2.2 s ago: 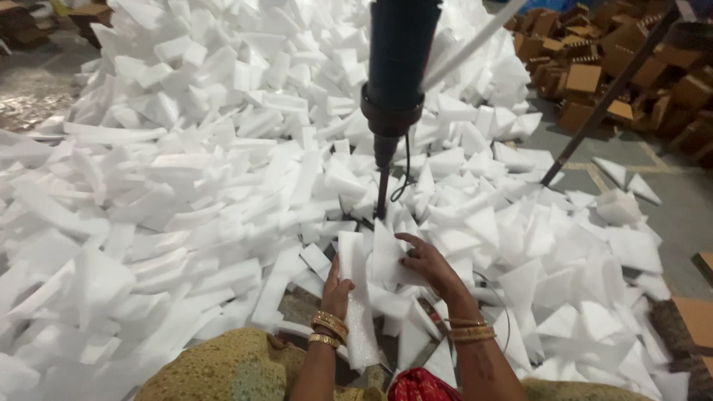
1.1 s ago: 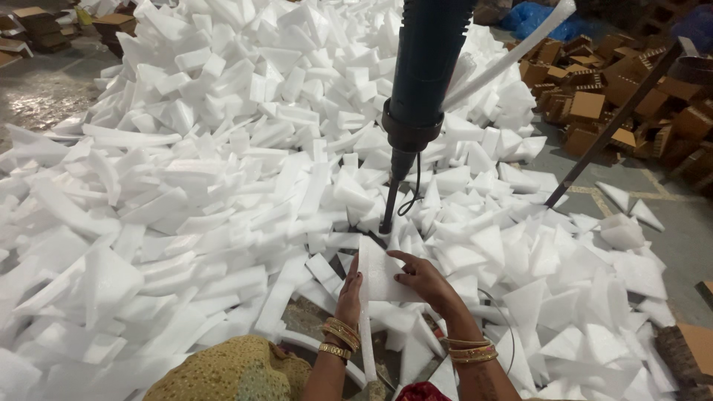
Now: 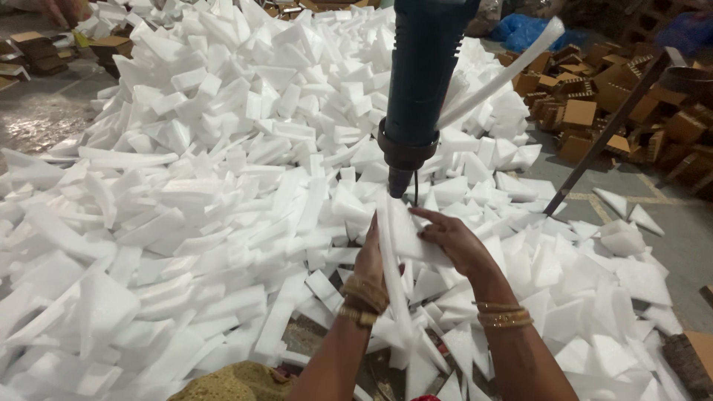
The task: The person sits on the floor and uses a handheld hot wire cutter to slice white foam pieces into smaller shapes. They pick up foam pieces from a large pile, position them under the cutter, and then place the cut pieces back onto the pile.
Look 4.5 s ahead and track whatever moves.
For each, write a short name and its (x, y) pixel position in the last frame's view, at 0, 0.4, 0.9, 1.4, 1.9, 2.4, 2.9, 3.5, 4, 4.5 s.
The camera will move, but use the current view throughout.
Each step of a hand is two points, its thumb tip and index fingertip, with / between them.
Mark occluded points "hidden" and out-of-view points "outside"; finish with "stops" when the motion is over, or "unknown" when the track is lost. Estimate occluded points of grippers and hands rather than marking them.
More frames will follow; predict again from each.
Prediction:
white foam strip: (393, 278) (375, 323) (363, 313) (347, 325) (350, 326) (368, 327) (372, 331) (376, 321) (393, 267) (373, 330)
white foam triangle: (414, 238) (389, 281) (379, 284) (379, 327) (379, 333) (391, 348) (396, 349) (400, 352) (417, 292) (401, 348)
white foam triangle: hidden hidden hidden hidden (429, 331) (413, 292) (396, 296) (402, 288) (414, 228) (394, 293)
left hand: (377, 218)/(392, 210) (361, 280)/(361, 258) (347, 285)/(345, 265) (338, 297)/(333, 281) (342, 291)/(335, 281) (366, 287)/(360, 269) (366, 288)/(363, 269) (368, 279)/(368, 261) (385, 216)/(393, 200) (359, 285)/(363, 265)
right hand: (422, 232)/(411, 211) (401, 279)/(390, 253) (395, 287)/(387, 258) (426, 295)/(420, 273) (431, 349)/(426, 334) (426, 286)/(417, 265) (407, 287)/(397, 268) (412, 282)/(402, 256) (427, 221)/(416, 201) (404, 282)/(391, 263)

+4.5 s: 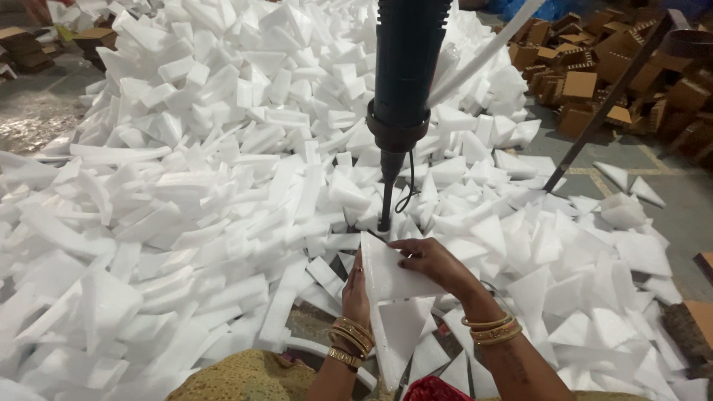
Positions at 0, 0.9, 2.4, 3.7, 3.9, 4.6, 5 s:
white foam strip: (374, 312) (84, 230) hidden hidden hidden hidden hidden
white foam triangle: (402, 329) (58, 235) hidden hidden hidden hidden hidden
white foam triangle: (393, 275) (117, 192) hidden hidden hidden hidden hidden
long white foam strip: (384, 313) (384, 313) (369, 322) (375, 322) (372, 321) (373, 319) (377, 309)
white foam triangle: hidden (433, 361) (451, 318) (394, 278) (390, 279) (388, 282) (392, 272)
left hand: (359, 269)/(362, 250) (138, 277)/(144, 263) (393, 349)/(397, 329) (364, 262)/(360, 245) (362, 262)/(359, 244) (362, 267)/(361, 249) (357, 256)/(368, 242)
right hand: (402, 264)/(389, 246) (444, 295)/(444, 291) (430, 330)/(447, 311) (403, 274)/(392, 247) (401, 274)/(389, 248) (399, 277)/(387, 252) (405, 268)/(393, 245)

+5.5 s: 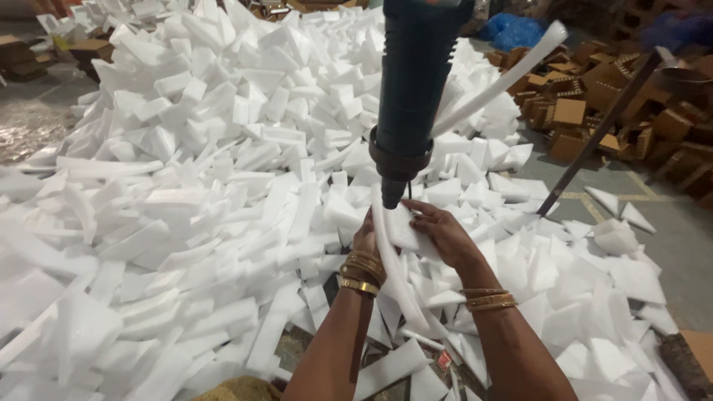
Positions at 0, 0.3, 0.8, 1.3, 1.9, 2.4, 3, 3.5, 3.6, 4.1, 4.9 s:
long white foam strip: (394, 273) (384, 328) (370, 365) (322, 330) (317, 345) (318, 348) (343, 351) (349, 340) (349, 340) (354, 345) (386, 277)
white foam triangle: (409, 233) (399, 281) (386, 319) (354, 332) (344, 348) (344, 357) (364, 358) (373, 344) (373, 347) (377, 355) (415, 290)
white foam triangle: hidden hidden hidden hidden hidden (380, 312) (368, 302) (373, 291) (372, 298) (375, 306) (404, 238)
left hand: (369, 216)/(384, 208) (364, 263)/(369, 251) (346, 299)/(346, 282) (303, 291)/(316, 285) (309, 302)/(297, 285) (312, 305)/(303, 292) (342, 303)/(330, 285) (342, 295)/(335, 277) (341, 293)/(336, 276) (346, 295)/(344, 278) (373, 232)/(376, 214)
right hand: (412, 226)/(402, 204) (407, 275)/(396, 251) (389, 311)/(376, 287) (369, 333)/(360, 323) (378, 345)/(375, 340) (378, 340)/(378, 334) (383, 293)/(382, 277) (378, 286)/(377, 260) (376, 291)/(372, 267) (377, 297)/(371, 277) (409, 230)/(401, 211)

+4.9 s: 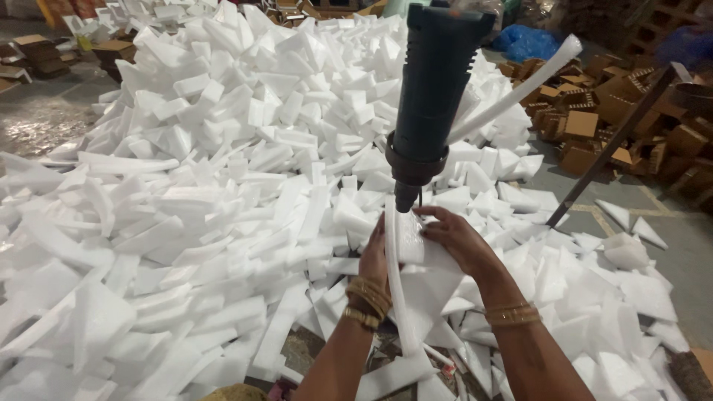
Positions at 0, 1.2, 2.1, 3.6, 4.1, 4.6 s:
long white foam strip: (397, 281) (191, 244) hidden hidden hidden hidden
white foam triangle: (426, 295) (174, 242) hidden hidden hidden hidden
white foam triangle: (416, 242) (219, 234) hidden hidden hidden hidden
white foam strip: hidden (335, 335) (337, 348) (401, 364) (393, 350) (381, 350)
left hand: (385, 236)/(387, 218) (164, 285)/(182, 256) (329, 322)/(306, 318) (390, 324)/(378, 305) (363, 304)/(381, 303) (367, 300)/(367, 284)
right hand: (421, 234)/(413, 215) (437, 314)/(435, 313) (385, 373)/(381, 359) (407, 312)/(410, 298) (412, 307)/(407, 300) (419, 315)/(410, 287)

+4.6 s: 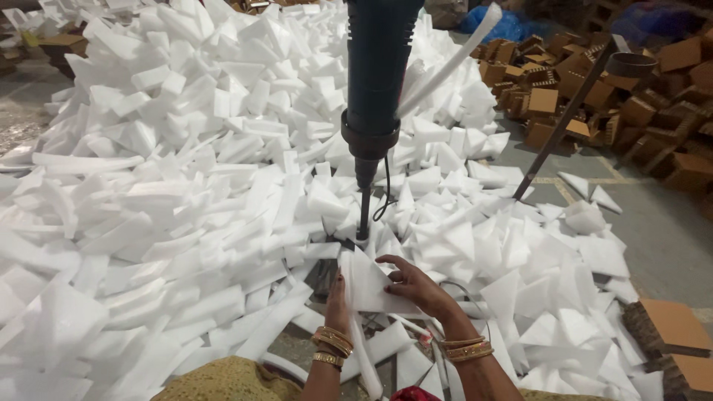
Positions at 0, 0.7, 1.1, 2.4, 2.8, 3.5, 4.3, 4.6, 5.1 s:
white foam strip: (358, 329) (357, 340) (357, 339) (375, 332) (360, 337) (351, 335) (353, 335) (348, 337) (345, 334)
left hand: (342, 283)/(342, 268) (340, 283)/(338, 264) (341, 280)/(339, 262) (347, 285)/(347, 269) (336, 283)/(335, 262) (338, 284)/(333, 264) (329, 285)/(324, 266) (334, 283)/(325, 265) (330, 282)/(329, 264)
right hand: (389, 291)/(380, 265) (384, 298)/(368, 272) (380, 292)/(368, 270) (382, 283)/(365, 263) (382, 286)/(365, 263) (372, 291)/(359, 267) (366, 289)/(354, 268) (374, 289)/(360, 269) (375, 286)/(361, 267)

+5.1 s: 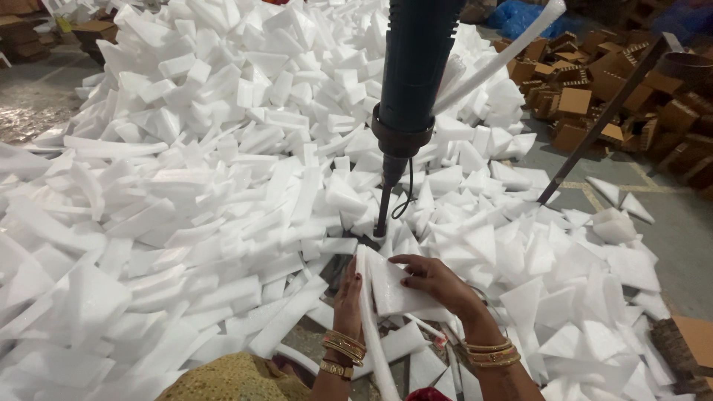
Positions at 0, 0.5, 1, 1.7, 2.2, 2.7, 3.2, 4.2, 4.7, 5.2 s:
white foam strip: (371, 329) (377, 329) (377, 327) (411, 262) (384, 317) (377, 334) (355, 296) (345, 334) (350, 330) (365, 318)
white foam triangle: (393, 291) (395, 290) (395, 289) (418, 219) (401, 274) (392, 291) (385, 294) (372, 349) (375, 342) (394, 323)
white foam triangle: hidden hidden hidden hidden hidden hidden hidden (425, 312) (430, 295) (383, 273)
left hand: (357, 276)/(356, 257) (362, 278)/(361, 257) (363, 278)/(360, 260) (374, 205)/(393, 191) (364, 264)/(364, 242) (354, 279)/(354, 257) (329, 280)/(341, 276) (346, 297)/(338, 281) (348, 290)/(344, 278) (351, 277)/(343, 261)
right hand: (404, 283)/(390, 262) (403, 284)/(392, 262) (401, 283)/(392, 261) (427, 214)/(417, 197) (408, 265)/(395, 245) (397, 283)/(384, 260) (392, 298)/(386, 282) (431, 320)/(441, 301) (435, 295)/(441, 288) (404, 288)/(390, 265)

